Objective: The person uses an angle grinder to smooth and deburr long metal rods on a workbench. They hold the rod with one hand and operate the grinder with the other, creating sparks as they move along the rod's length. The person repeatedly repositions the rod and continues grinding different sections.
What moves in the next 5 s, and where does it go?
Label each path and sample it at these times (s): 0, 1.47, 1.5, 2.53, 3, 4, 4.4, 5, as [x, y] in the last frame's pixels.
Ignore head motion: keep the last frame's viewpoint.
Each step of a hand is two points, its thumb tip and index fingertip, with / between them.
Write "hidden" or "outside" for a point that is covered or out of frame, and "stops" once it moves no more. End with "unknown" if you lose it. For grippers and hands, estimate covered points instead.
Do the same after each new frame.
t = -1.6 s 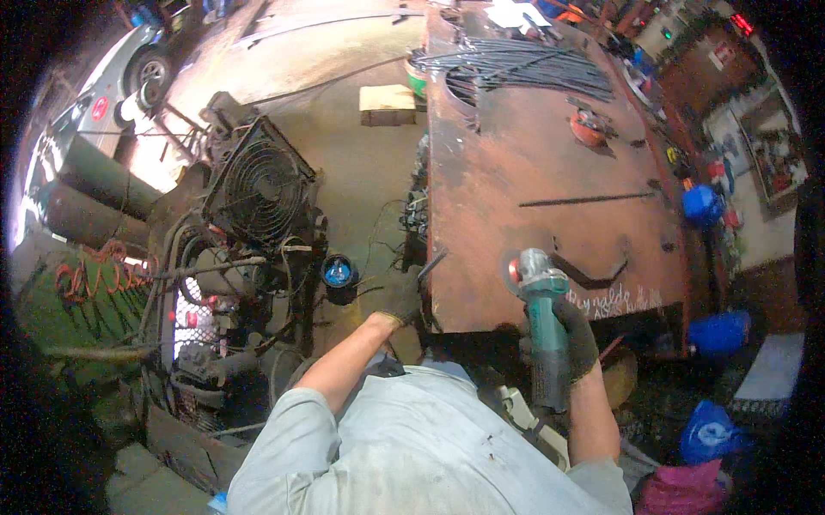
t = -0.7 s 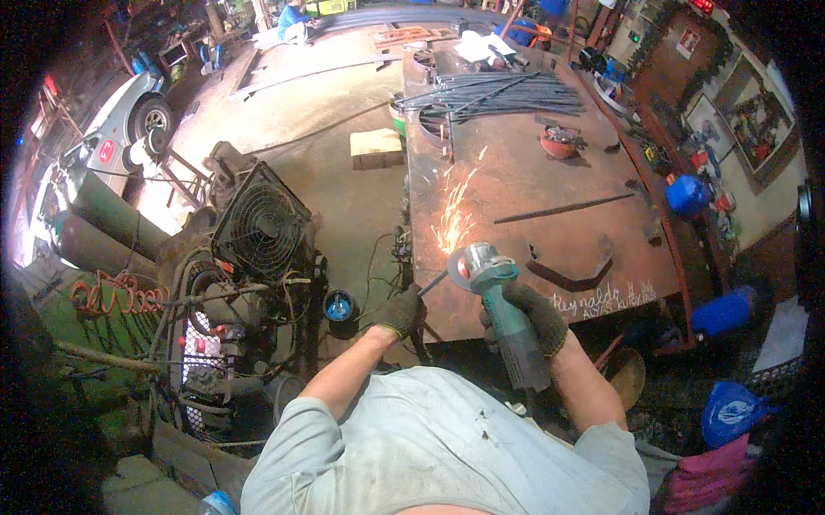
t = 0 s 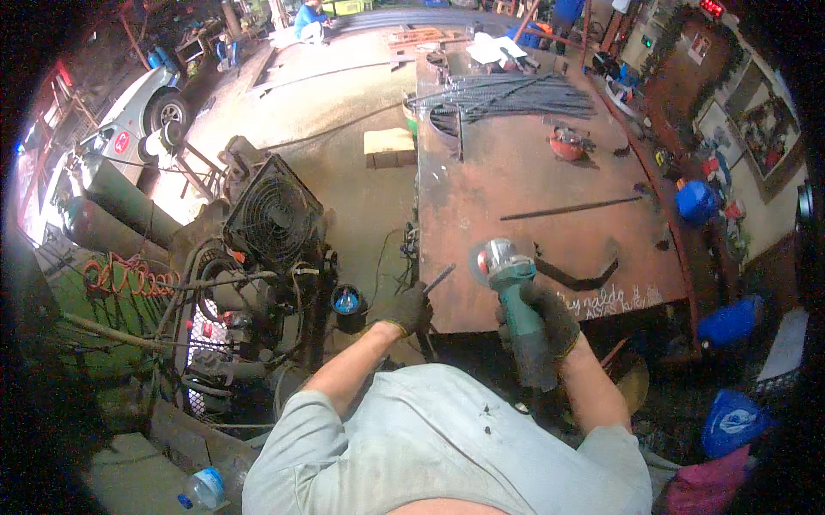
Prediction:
right hand: [529, 284]/[505, 294] [514, 284]/[495, 291] [515, 284]/[496, 290] [516, 289]/[496, 298] [516, 287]/[496, 296] [512, 294]/[494, 298] [516, 293]/[495, 298] [517, 283]/[499, 288]

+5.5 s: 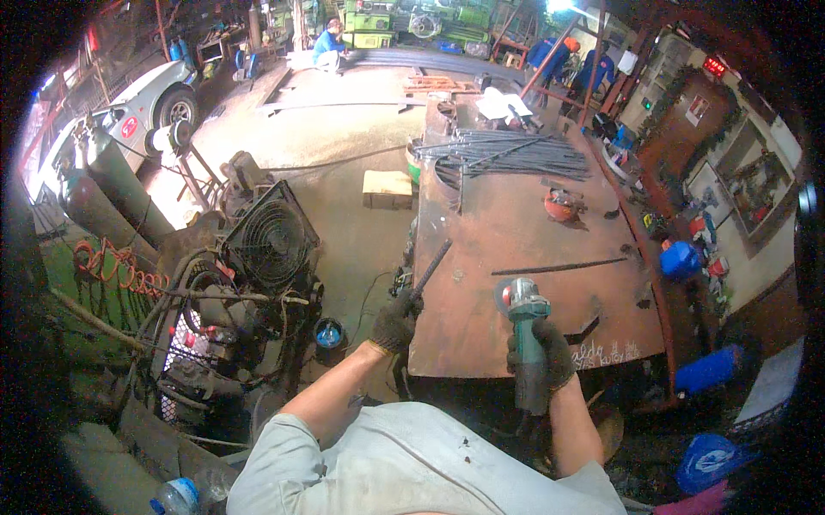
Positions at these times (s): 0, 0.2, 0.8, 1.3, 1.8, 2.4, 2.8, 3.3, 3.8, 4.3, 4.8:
green angle grinder: [527, 340] [536, 338] [524, 330] [507, 330] [499, 341] [505, 331] [527, 322] [515, 332] [502, 338] stops
ribbed steel rebar rod: [411, 300] [417, 285] [430, 326] [424, 374] [425, 384] [406, 384] [383, 373] [397, 408] [408, 415] stops
left hand: [418, 303]/[418, 296] [420, 290]/[423, 285] [441, 333]/[435, 327] [439, 364]/[430, 378] [443, 362]/[433, 378] [426, 350]/[417, 359] [392, 381]/[389, 381] [407, 411]/[405, 407] [415, 416]/[413, 416] [415, 413]/[411, 414] [420, 409]/[410, 417]
right hand: [543, 323]/[518, 327] [552, 324]/[528, 324] [531, 315]/[519, 323] [508, 311]/[493, 317] [497, 323]/[485, 331] [507, 310]/[491, 320] [530, 301]/[511, 310] [518, 313]/[500, 323] [501, 319]/[486, 326] [495, 317]/[481, 326] [494, 315]/[480, 323]

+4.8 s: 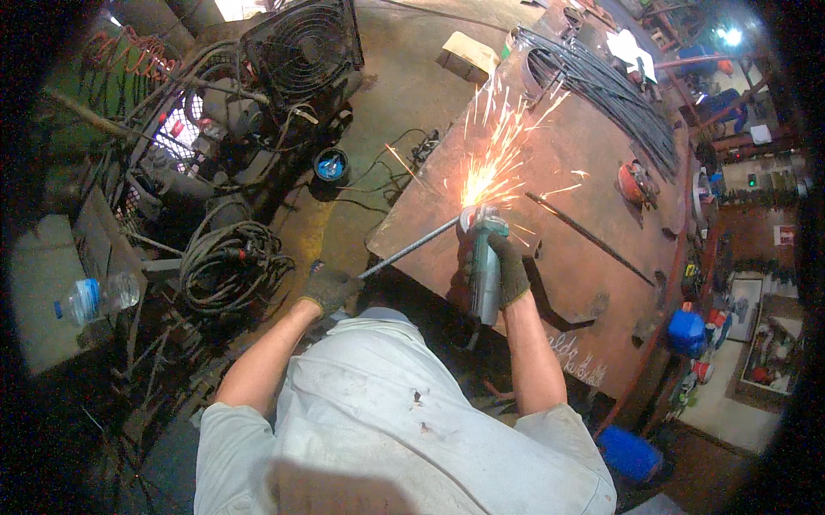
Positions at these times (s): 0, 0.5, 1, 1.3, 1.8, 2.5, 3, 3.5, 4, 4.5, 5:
green angle grinder: [486, 260] [484, 255] [486, 267] [483, 264] [485, 264] [488, 266] [480, 262] [482, 263] [505, 263] [529, 294] [537, 298]
ribbed steel rebar rod: [346, 287] [342, 285] [342, 286] [342, 288] [342, 290] [344, 287] [343, 286] [344, 289] [320, 261] [166, 195] [322, 219]
left hand: [359, 286]/[347, 288] [349, 285]/[344, 283] [345, 288]/[347, 289] [351, 285]/[345, 284] [353, 282]/[341, 284] [348, 289]/[349, 286] [353, 285]/[346, 287] [358, 289]/[343, 288] [337, 260]/[332, 247] [131, 214]/[144, 187] [297, 203]/[307, 204]
right hand: [494, 234]/[474, 233] [493, 232]/[473, 232] [494, 243]/[473, 241] [492, 239]/[471, 239] [493, 235]/[471, 236] [497, 240]/[478, 240] [491, 234]/[469, 238] [492, 233]/[470, 236] [519, 245]/[493, 239] [548, 281]/[522, 274] [559, 286]/[533, 278]

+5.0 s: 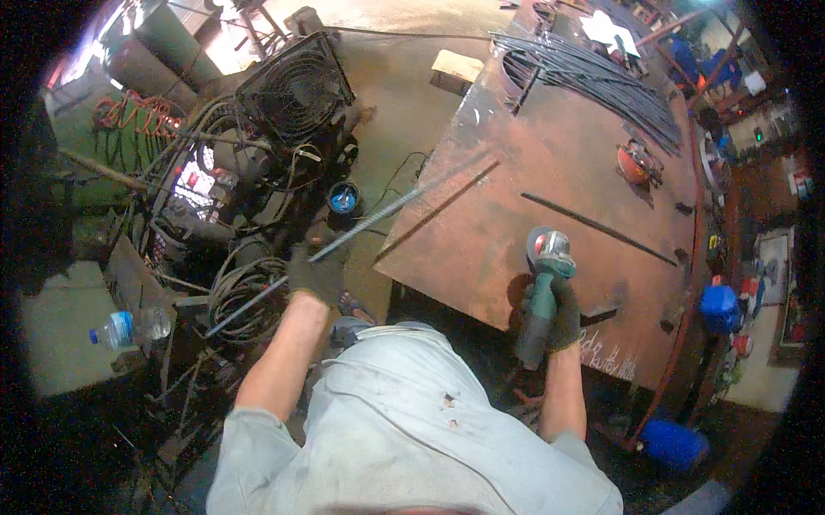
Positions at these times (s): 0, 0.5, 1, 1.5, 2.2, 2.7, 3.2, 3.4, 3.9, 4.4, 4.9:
green angle grinder: [543, 294] [551, 309] [535, 296] [484, 253] [471, 262] [469, 260] [477, 260] [483, 262] [480, 263] stops
ribbed steel rebar rod: [329, 247] [416, 250] [372, 276] [345, 316] [335, 323] [338, 325] [342, 320] [350, 319] stops
left hand: [305, 235]/[313, 235] [415, 253]/[397, 236] [311, 326]/[304, 331] [289, 359]/[290, 361] [277, 367]/[281, 363] [281, 369]/[282, 365] [280, 363]/[283, 357] [284, 365]/[288, 361] [289, 374]/[290, 371] [286, 368]/[288, 372] [293, 372]/[291, 368]
right hand: [562, 278]/[536, 274] [572, 299]/[548, 290] [541, 282]/[527, 275] [482, 227]/[475, 226] [470, 230]/[457, 237] [467, 226]/[456, 235] [483, 231]/[468, 230] [484, 235]/[471, 235] [482, 237]/[466, 238] [479, 234]/[463, 237] [476, 231]/[457, 233]

